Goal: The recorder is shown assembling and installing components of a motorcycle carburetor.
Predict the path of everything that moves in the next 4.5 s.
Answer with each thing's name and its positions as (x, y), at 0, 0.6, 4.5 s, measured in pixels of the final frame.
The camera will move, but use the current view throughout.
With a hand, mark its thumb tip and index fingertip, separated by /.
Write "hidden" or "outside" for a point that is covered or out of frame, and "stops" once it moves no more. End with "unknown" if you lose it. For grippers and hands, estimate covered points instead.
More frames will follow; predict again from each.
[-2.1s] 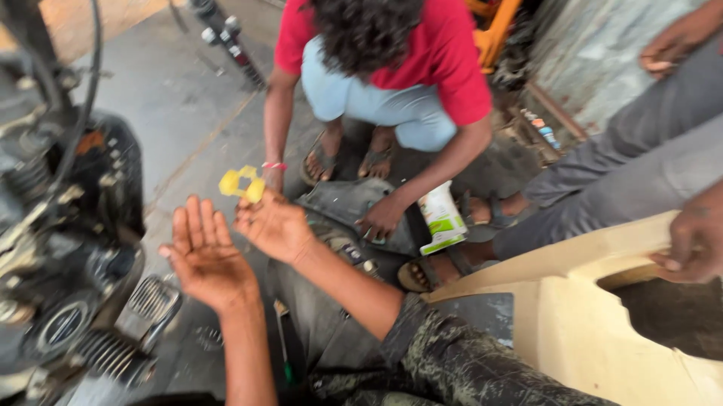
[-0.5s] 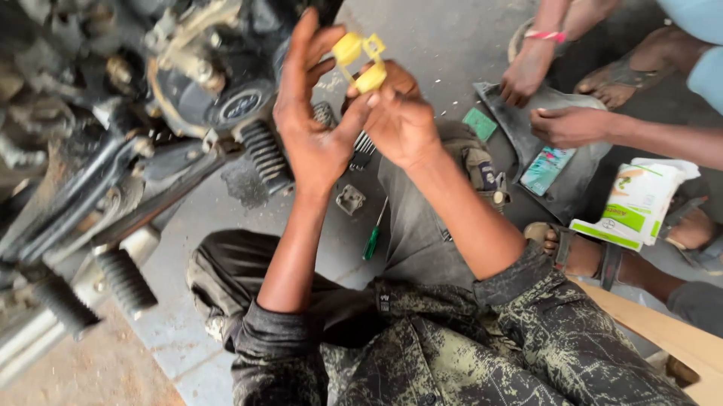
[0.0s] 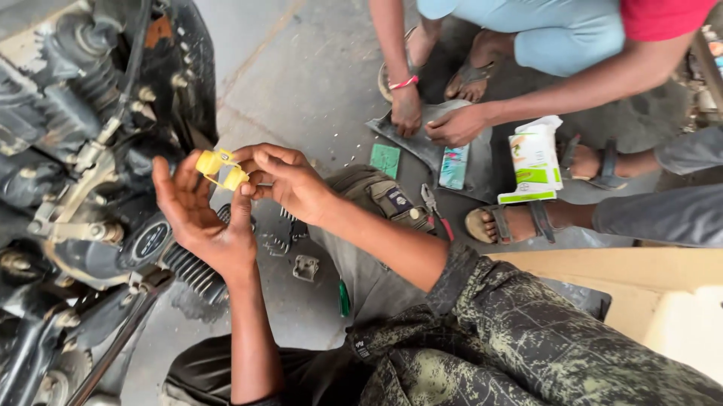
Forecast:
left hand: (248, 182)/(163, 165) (243, 187)/(175, 163) (251, 180)/(188, 156)
right hand: (262, 157)/(238, 159) (282, 133)/(268, 138) (693, 365)/(701, 378)

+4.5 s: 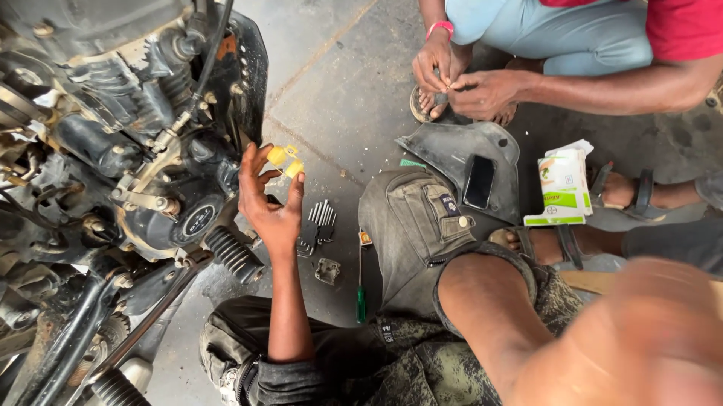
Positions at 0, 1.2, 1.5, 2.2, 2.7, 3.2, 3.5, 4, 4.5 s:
yellow plastic carburetor float: (285, 161) (283, 160) (278, 166) (284, 162) (283, 162) (283, 161) (283, 163) (279, 166) (265, 209)
left hand: (300, 172)/(252, 143) (295, 171)/(253, 139) (292, 175)/(245, 146) (295, 173)/(264, 144) (295, 173)/(269, 146) (295, 173)/(270, 146) (296, 175)/(269, 147) (292, 177)/(259, 151) (282, 218)/(234, 203)
right hand: (720, 357)/outside (333, 147)/(319, 144) (315, 153)/(312, 159) (322, 152)/(313, 150) (320, 133)/(324, 152) (325, 139)/(318, 141) (319, 149)/(324, 146) (313, 138)/(306, 141) (290, 170)/(267, 168)

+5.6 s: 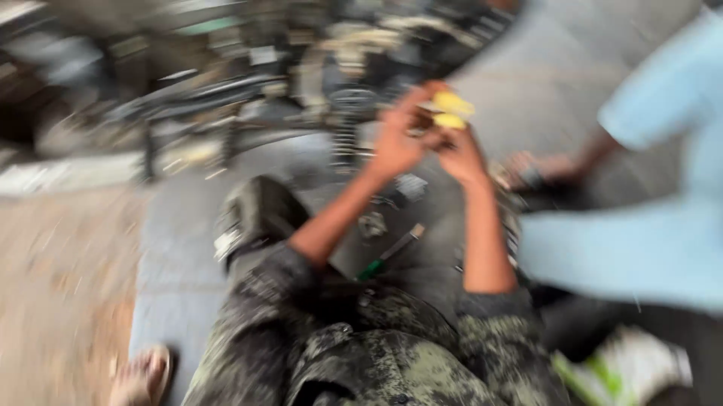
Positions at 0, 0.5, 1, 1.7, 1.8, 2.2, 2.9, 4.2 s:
yellow plastic carburetor float: (451, 111) (446, 108) (445, 120) (436, 108) (437, 109) (443, 95) hidden (409, 73)
left hand: (448, 131)/(444, 90) (443, 125)/(448, 85) (442, 139)/(447, 93) (442, 127)/(439, 79) (444, 126)/(442, 77) (442, 115)/(441, 73) (424, 107)/(402, 98) (411, 91)/(409, 56)
right hand: (435, 142)/(429, 136) (455, 143)/(445, 135) (462, 140)/(454, 132) (449, 122)/(445, 113) (448, 120)/(445, 112) (468, 136)/(465, 126) (470, 193)/(472, 183) (435, 114)/(436, 99)

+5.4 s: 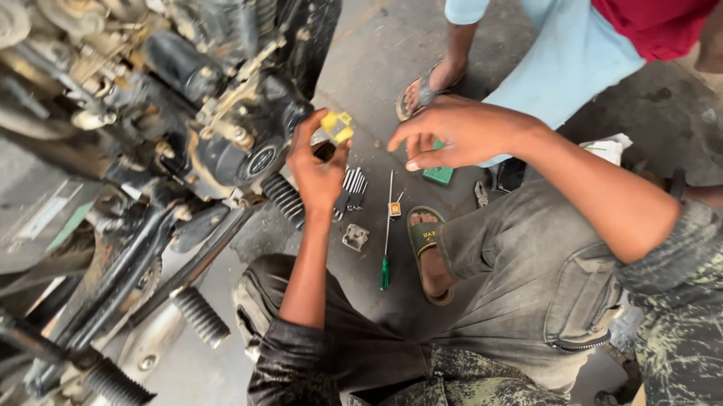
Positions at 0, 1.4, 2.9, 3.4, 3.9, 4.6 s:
yellow plastic carburetor float: (337, 126) (338, 121) (349, 108) (345, 109) (350, 110) (346, 121)
left hand: (349, 141)/(327, 111) (347, 139)/(326, 103) (356, 124)/(334, 87) (355, 127)/(332, 83) (357, 127)/(333, 83) (352, 141)/(332, 97)
right hand: (410, 168)/(393, 150) (427, 172)/(409, 149) (420, 147)/(399, 122) (415, 153)/(396, 127) (418, 153)/(400, 128) (404, 173)/(384, 154)

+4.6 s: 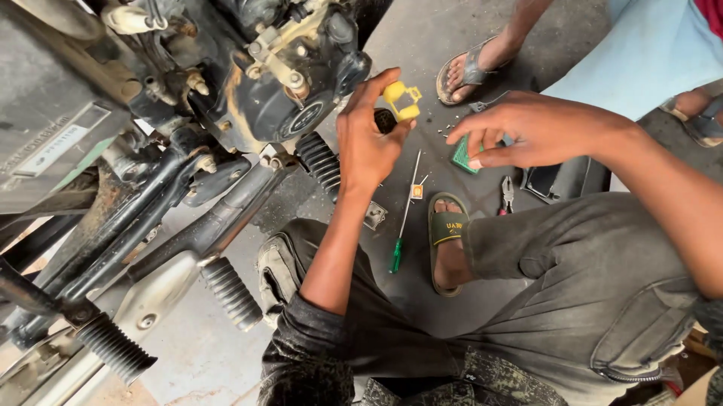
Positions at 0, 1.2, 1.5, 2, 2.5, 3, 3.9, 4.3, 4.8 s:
yellow plastic carburetor float: (402, 101) (387, 103) (394, 106) (392, 107) (396, 107) (408, 103) (414, 101) (422, 97) (421, 97)
left hand: (405, 125)/(391, 73) (397, 125)/(381, 75) (406, 126)/(397, 71) (406, 129)/(392, 79) (417, 133)/(386, 70) (428, 126)/(395, 66) (434, 127)/(413, 65) (444, 117)/(430, 70) (437, 118)/(432, 78)
right hand: (468, 168)/(443, 144) (454, 214)/(423, 176) (455, 191)/(434, 141) (458, 152)/(446, 128) (435, 102)/(433, 86) (431, 84)/(425, 78) (443, 103)/(435, 87) (445, 111)/(442, 91) (448, 115)/(443, 96)

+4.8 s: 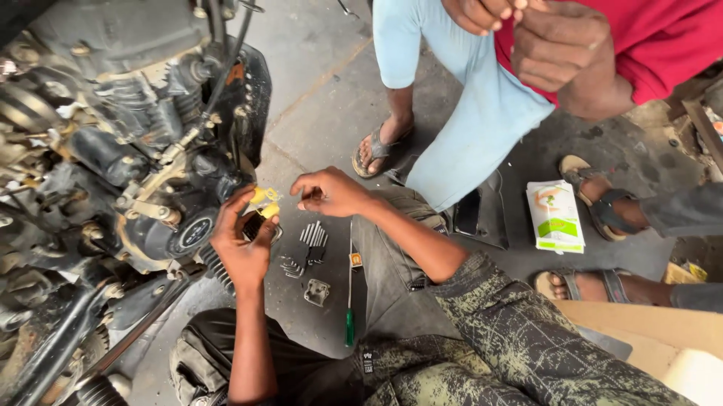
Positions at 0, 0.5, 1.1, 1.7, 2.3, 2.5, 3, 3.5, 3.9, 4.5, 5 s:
yellow plastic carburetor float: (265, 203) (280, 193) (287, 204) (290, 187) (285, 185) (291, 185) (352, 110) stops
left hand: (274, 218)/(255, 193) (271, 226)/(248, 200) (289, 239)/(262, 214) (292, 208)/(274, 176) (282, 211)/(256, 177) (290, 208)/(263, 172) (301, 207)/(267, 169) (280, 195)/(276, 186) (278, 197)/(274, 194) (273, 206)/(264, 197) (272, 206)/(253, 194)
right hand: (303, 209)/(295, 195) (297, 209)/(291, 199) (304, 195)/(295, 202) (326, 204)/(310, 196) (322, 217)/(311, 200) (315, 213)/(303, 206) (305, 220)/(307, 209) (311, 225)/(315, 212) (304, 185)/(305, 187) (273, 173)/(229, 156) (260, 179)/(208, 154)

